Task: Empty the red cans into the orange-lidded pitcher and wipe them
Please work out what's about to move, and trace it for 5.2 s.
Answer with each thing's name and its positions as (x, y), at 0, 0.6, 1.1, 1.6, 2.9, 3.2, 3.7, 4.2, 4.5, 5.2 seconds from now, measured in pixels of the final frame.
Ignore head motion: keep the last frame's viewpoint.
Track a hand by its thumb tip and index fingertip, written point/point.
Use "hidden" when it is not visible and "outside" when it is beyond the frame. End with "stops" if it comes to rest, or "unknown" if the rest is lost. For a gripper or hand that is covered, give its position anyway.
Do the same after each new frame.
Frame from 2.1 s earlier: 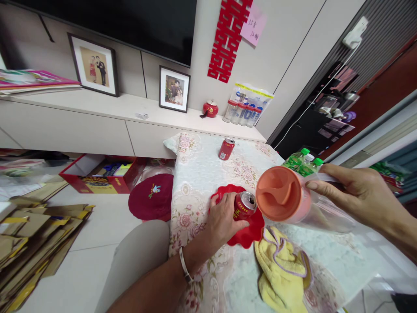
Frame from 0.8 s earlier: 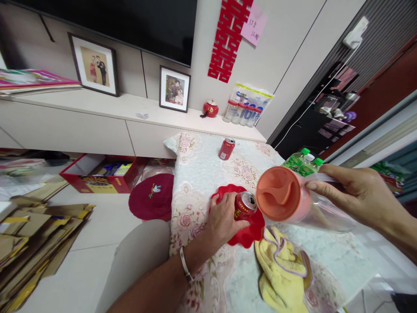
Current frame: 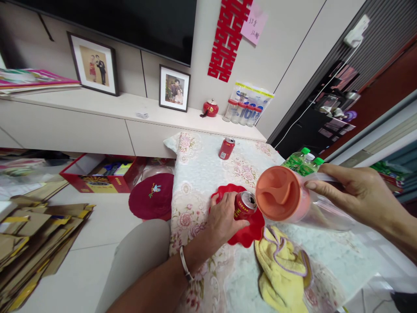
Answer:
clear pitcher with orange lid: (302, 200) (301, 200) (301, 201) (300, 201) (297, 202) (295, 202) (291, 201) (287, 201) (285, 199) (299, 194)

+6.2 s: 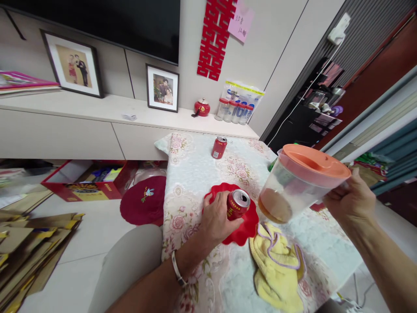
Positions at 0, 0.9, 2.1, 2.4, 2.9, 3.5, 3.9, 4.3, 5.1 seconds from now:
red can with gold lettering: (238, 204) (238, 205) (237, 206) (235, 204) (236, 205) (232, 200) (233, 194) (240, 196) (259, 220)
clear pitcher with orange lid: (300, 183) (286, 188) (288, 191) stops
yellow cloth: (277, 265) (277, 265) (277, 265) (277, 265) (277, 265) (275, 264) (268, 267) (291, 241) (267, 233)
left hand: (239, 218)/(234, 198) (238, 219)/(234, 197) (237, 220)/(235, 195) (238, 218)/(233, 194) (239, 218)/(233, 194) (239, 211)/(230, 186) (245, 205)/(231, 185) (253, 203)/(236, 184) (277, 233)/(254, 198)
right hand: (339, 167)/(349, 184) (331, 183)/(322, 185) unknown

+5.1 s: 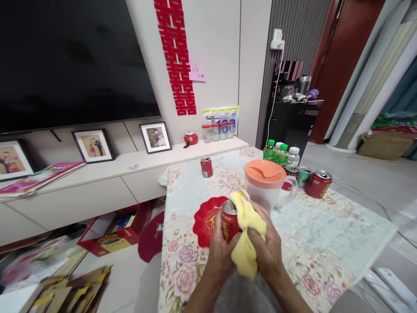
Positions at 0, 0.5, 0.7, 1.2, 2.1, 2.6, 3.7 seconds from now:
red can with gold lettering: (231, 222) (245, 234) (237, 228) (235, 226) (235, 227) (234, 228) (228, 227)
yellow cloth: (247, 233) (264, 242) (254, 238) (252, 239) (248, 236) stops
left hand: (242, 229)/(229, 202) (255, 253)/(237, 213) (246, 236)/(232, 207) (232, 231)/(228, 208) unknown
right hand: (248, 226)/(248, 203) (264, 210)/(254, 204) (258, 225)/(254, 210) (254, 238)/(257, 213) (251, 236)/(254, 212) (254, 242)/(254, 215) (248, 252)/(249, 223)

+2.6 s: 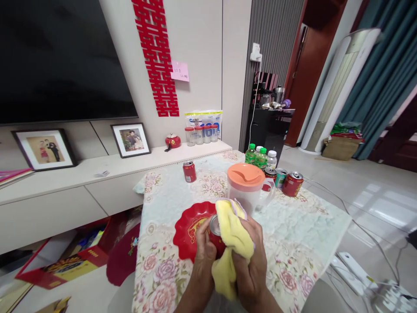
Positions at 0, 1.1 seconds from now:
left hand: (208, 236)/(212, 218) (221, 240)/(210, 214)
right hand: (236, 248)/(236, 220) (230, 259)/(231, 229)

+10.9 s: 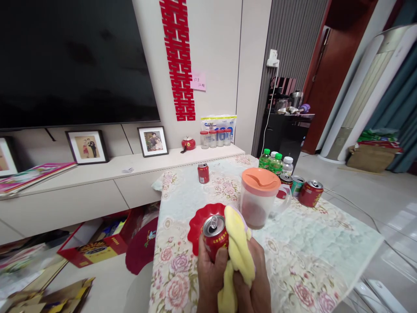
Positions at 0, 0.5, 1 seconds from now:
red can with gold lettering: (216, 237) (236, 242) (238, 245)
yellow cloth: (237, 255) (257, 251) (257, 249)
left hand: (221, 240)/(211, 226) (232, 251)/(226, 226) (238, 251)/(227, 229)
right hand: (239, 266)/(240, 234) (258, 242)/(251, 225) (259, 239)/(251, 227)

